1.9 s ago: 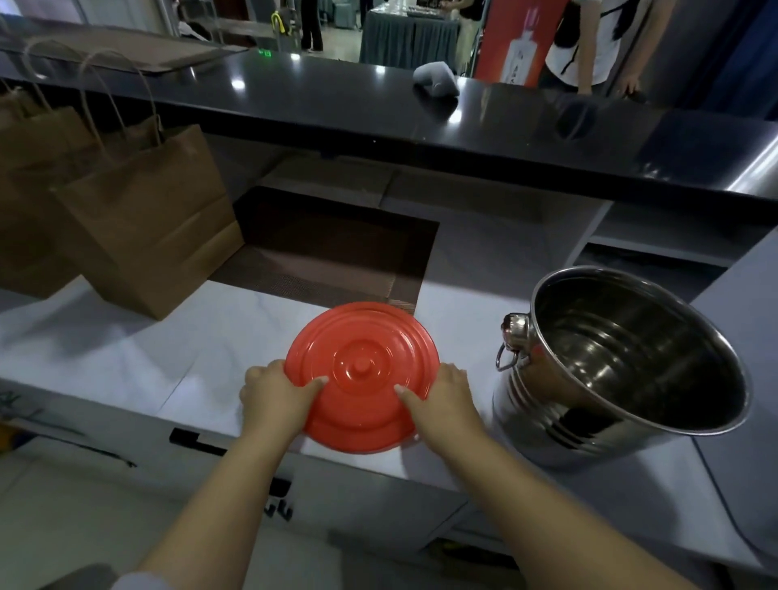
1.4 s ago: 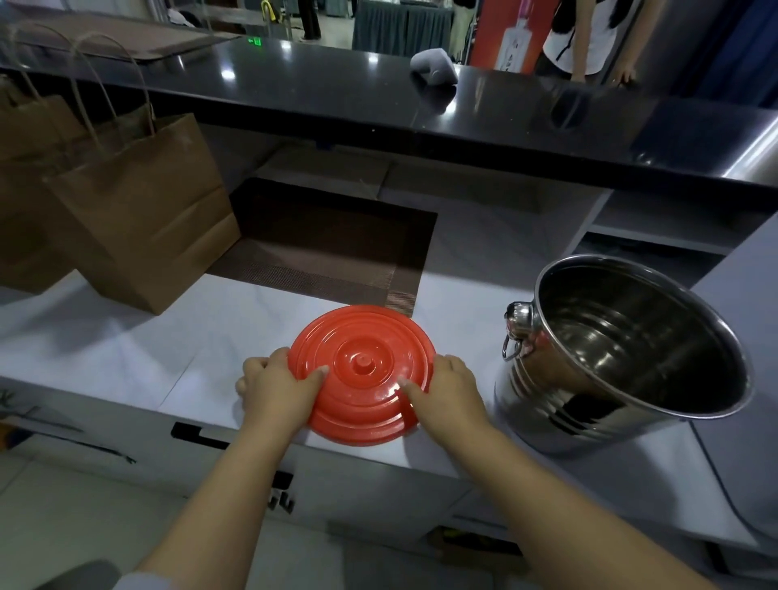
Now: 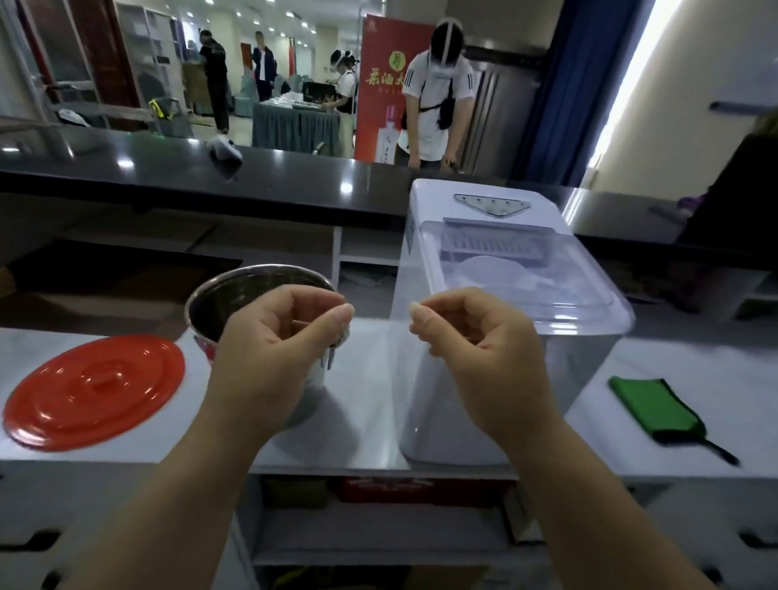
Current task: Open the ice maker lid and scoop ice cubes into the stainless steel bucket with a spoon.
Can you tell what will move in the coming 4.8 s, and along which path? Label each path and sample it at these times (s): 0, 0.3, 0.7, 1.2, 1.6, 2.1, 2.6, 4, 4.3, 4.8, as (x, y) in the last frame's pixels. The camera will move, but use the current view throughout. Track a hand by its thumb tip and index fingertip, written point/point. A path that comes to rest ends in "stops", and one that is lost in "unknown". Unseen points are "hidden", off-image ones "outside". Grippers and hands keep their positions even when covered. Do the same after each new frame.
clear ice maker lid: (520, 274) (520, 274) (520, 274) (536, 273) (548, 192) (521, 143) (509, 150) stops
white plastic ice scoop: (496, 273) (496, 273) (496, 273) (496, 273) (496, 273) (496, 273) (496, 273) (489, 280) (513, 262) (538, 278)
left hand: (349, 316)/(347, 305) (477, 315)/(451, 287) (509, 326)/(446, 264) (510, 296)/(449, 239) (490, 216)/(452, 165) (483, 182)/(446, 117) (473, 184)/(434, 123) (434, 231)/(423, 189) stops
right hand: (414, 309)/(414, 313) (556, 310)/(561, 313) (589, 316)/(622, 285) (613, 298)/(640, 268) (629, 221)/(668, 185) (577, 175)/(602, 148) (563, 188)/(596, 156) (526, 278)/(527, 279) (541, 268)/(544, 259) (567, 270)/(572, 265)

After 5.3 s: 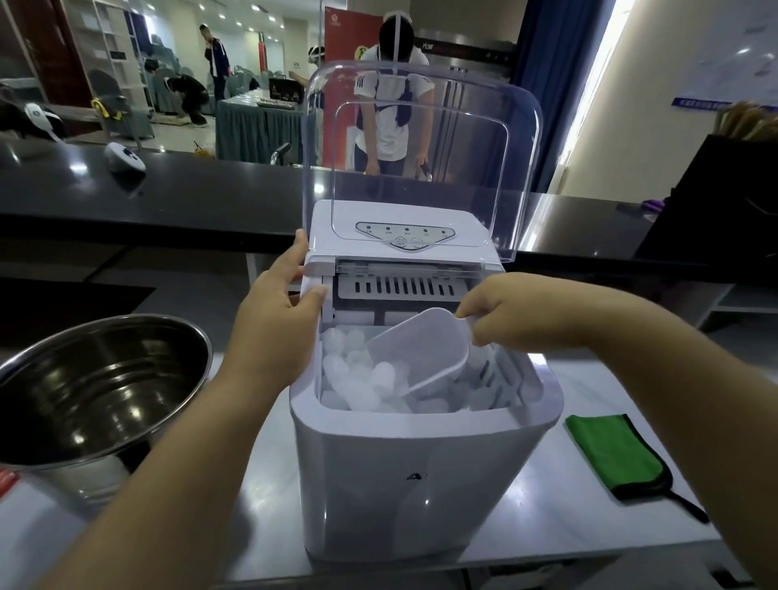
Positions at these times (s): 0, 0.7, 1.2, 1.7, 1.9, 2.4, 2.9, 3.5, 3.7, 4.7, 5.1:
white plastic ice scoop: (425, 347) (409, 347) (417, 351) (408, 350) (405, 350) (405, 363) (407, 348) (381, 362) (384, 360) (382, 347) (383, 287)
scoopful of ice cubes: hidden hidden hidden hidden hidden hidden hidden (372, 368) (370, 366) (371, 347) (375, 282)
left hand: (317, 277)/(303, 220) (318, 278)/(306, 222) (317, 278)/(306, 221) (310, 274)/(307, 223) (309, 274)/(306, 222) (310, 276)/(307, 223) (310, 276)/(307, 223) (308, 276)/(306, 225) (308, 276)/(306, 223) (298, 269)/(308, 227) (269, 275)/(290, 248)
right hand: (471, 336)/(458, 347) (464, 333)/(468, 354) (467, 351)/(467, 364) (454, 347)/(462, 355) (463, 355)/(469, 360) (470, 370)/(473, 382) (466, 336)/(458, 350) (453, 369)/(441, 385) (440, 371)/(420, 381) (450, 377)/(438, 384) (451, 331)/(433, 339)

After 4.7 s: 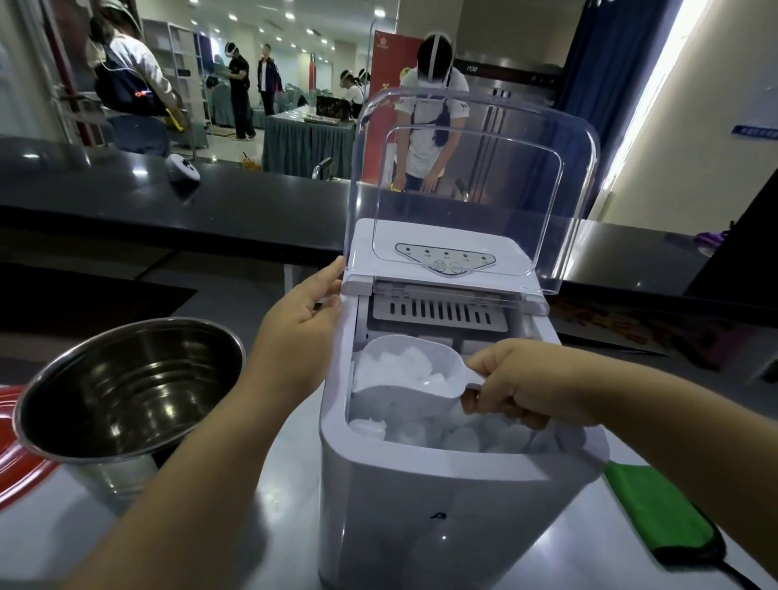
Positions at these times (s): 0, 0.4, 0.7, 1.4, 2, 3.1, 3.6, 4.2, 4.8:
stainless steel bucket: (131, 414) (131, 414) (131, 414) (147, 421) (161, 421) (183, 424) stops
white plastic ice scoop: (413, 373) (419, 312) (364, 307) (206, 327) (214, 328) (312, 262) (450, 351) (445, 344) (419, 373)
scoopful of ice cubes: (401, 370) (410, 305) (360, 302) (198, 335) (180, 455) (180, 455) hidden hidden hidden
left hand: (336, 288)/(349, 247) (308, 292)/(330, 267) (211, 328)/(221, 308) (72, 363)/(86, 345) (75, 369)/(101, 347) (157, 313)/(177, 297) (353, 317)/(350, 265) (361, 315)/(351, 260) (354, 313)/(346, 264)
right hand: (482, 411)/(471, 419) (487, 363)/(468, 371) (432, 335)/(414, 354) (234, 320)/(249, 347) (238, 325)/(248, 340) (360, 288)/(349, 305) (487, 329)/(504, 365) (455, 307)/(486, 320) (442, 348)/(462, 368)

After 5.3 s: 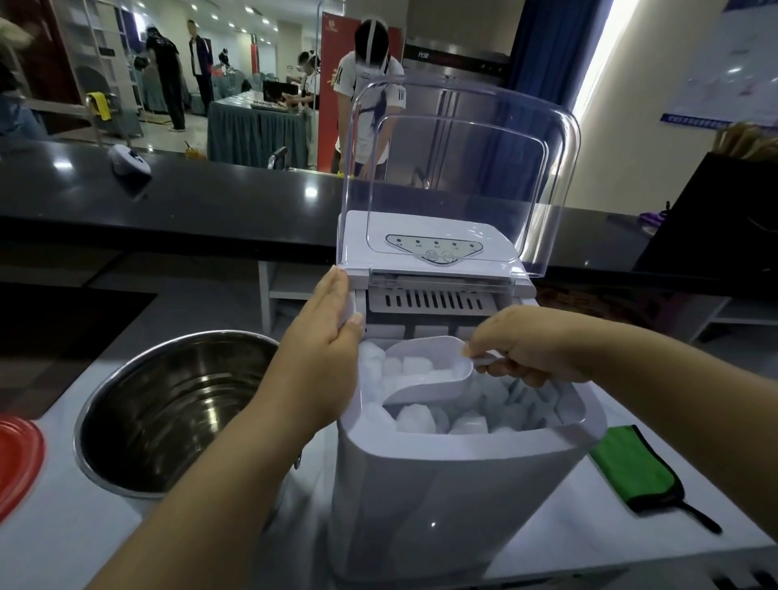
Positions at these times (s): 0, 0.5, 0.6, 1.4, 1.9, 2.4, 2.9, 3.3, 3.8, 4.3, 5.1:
white plastic ice scoop: (425, 370) (414, 364) (414, 368) (414, 345) (430, 314) (331, 289) (279, 311) (272, 308) (332, 282) (442, 311) (468, 355)
scoopful of ice cubes: (407, 371) (403, 361) (402, 363) (407, 338) (425, 303) (331, 279) (217, 363) (213, 466) (213, 466) hidden hidden
left hand: (355, 308)/(343, 258) (353, 307)/(344, 260) (352, 307)/(344, 260) (345, 307)/(344, 262) (337, 296)/(360, 262) (181, 322)/(182, 303) (122, 368)/(138, 353) (121, 355)/(141, 348) (177, 309)/(176, 291) (350, 302)/(347, 274) (367, 309)/(347, 261)
right hand: (463, 353)/(483, 374) (456, 361)/(469, 382) (453, 365)/(467, 389) (451, 354)/(458, 378) (472, 325)/(482, 357) (377, 282)/(378, 320) (301, 289)/(323, 306) (297, 286)/(321, 308) (374, 268)/(386, 304) (485, 294)/(497, 324) (484, 318)/(517, 330)

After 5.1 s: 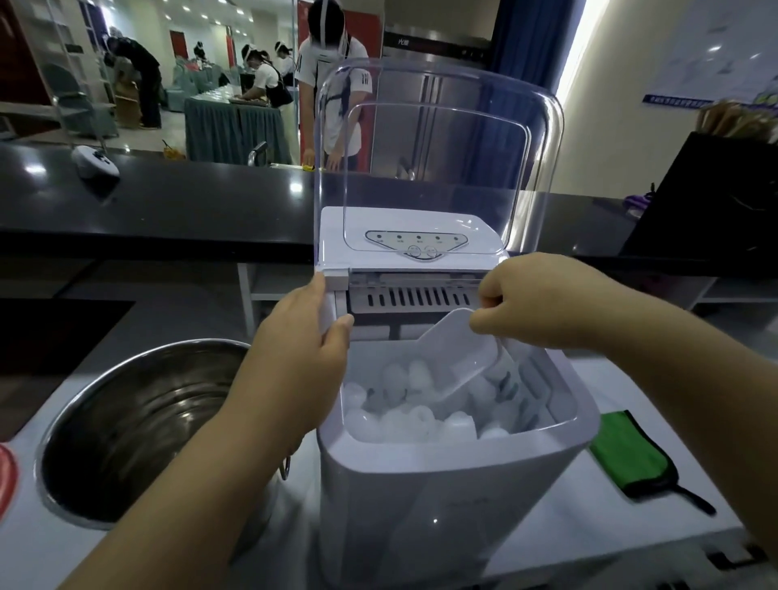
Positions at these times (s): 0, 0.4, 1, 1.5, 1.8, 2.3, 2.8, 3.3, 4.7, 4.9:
white plastic ice scoop: (455, 354) (413, 356) (413, 371) (433, 372) (428, 399) (415, 390) (400, 369) (408, 317) (229, 310) (257, 277)
scoopful of ice cubes: hidden hidden hidden hidden (392, 405) (389, 382) (390, 359) (400, 304) (180, 482) (180, 482)
left hand: (347, 311)/(323, 260) (343, 311)/(322, 262) (336, 306)/(318, 261) (337, 308)/(320, 264) (334, 307)/(320, 263) (323, 305)/(318, 262) (319, 304)/(317, 260) (315, 306)/(325, 276) (86, 376)/(97, 371) (103, 339)/(105, 331)
right hand: (470, 315)/(505, 326) (428, 328)/(438, 327) (434, 351)/(445, 362) (453, 343)/(479, 350) (437, 383)/(472, 399) (438, 375)/(469, 388) (433, 358)/(464, 381) (449, 317)/(471, 359) (255, 285)/(287, 315) (299, 257)/(320, 304)

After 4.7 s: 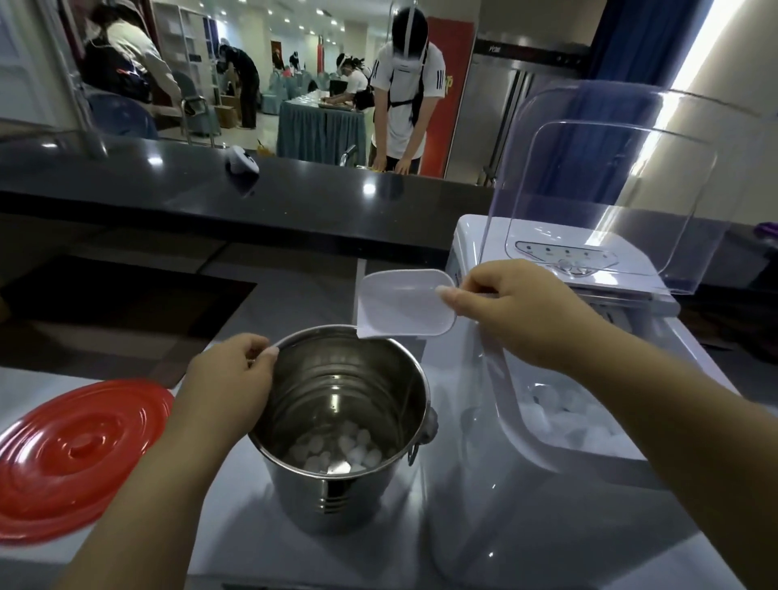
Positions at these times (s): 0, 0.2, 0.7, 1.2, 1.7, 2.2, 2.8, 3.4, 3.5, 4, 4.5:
white plastic ice scoop: (408, 304) (441, 277) (591, 316) (604, 368) (571, 371) (547, 379) (536, 400) (547, 388) (551, 387) (557, 366) (547, 358)
scoopful of ice cubes: hidden hidden hidden hidden hidden hidden (523, 410) (524, 386) (532, 383) (545, 361) (539, 352)
left hand: (273, 345)/(273, 342) (297, 317)/(292, 309) (494, 309)/(472, 269) (513, 321)/(476, 263) (510, 320)/(470, 263) (511, 321)/(472, 266) (505, 318)/(471, 269) (494, 314)/(473, 270) stops
right hand: (436, 285)/(457, 314) (486, 264)/(494, 308) (639, 304)/(653, 338) (636, 327)/(647, 341) (587, 335)/(596, 341) (583, 355)/(598, 353) (553, 384)/(576, 405) (580, 385)/(609, 406) (586, 383)/(620, 407) (598, 373)/(641, 401) (596, 368)/(607, 396)

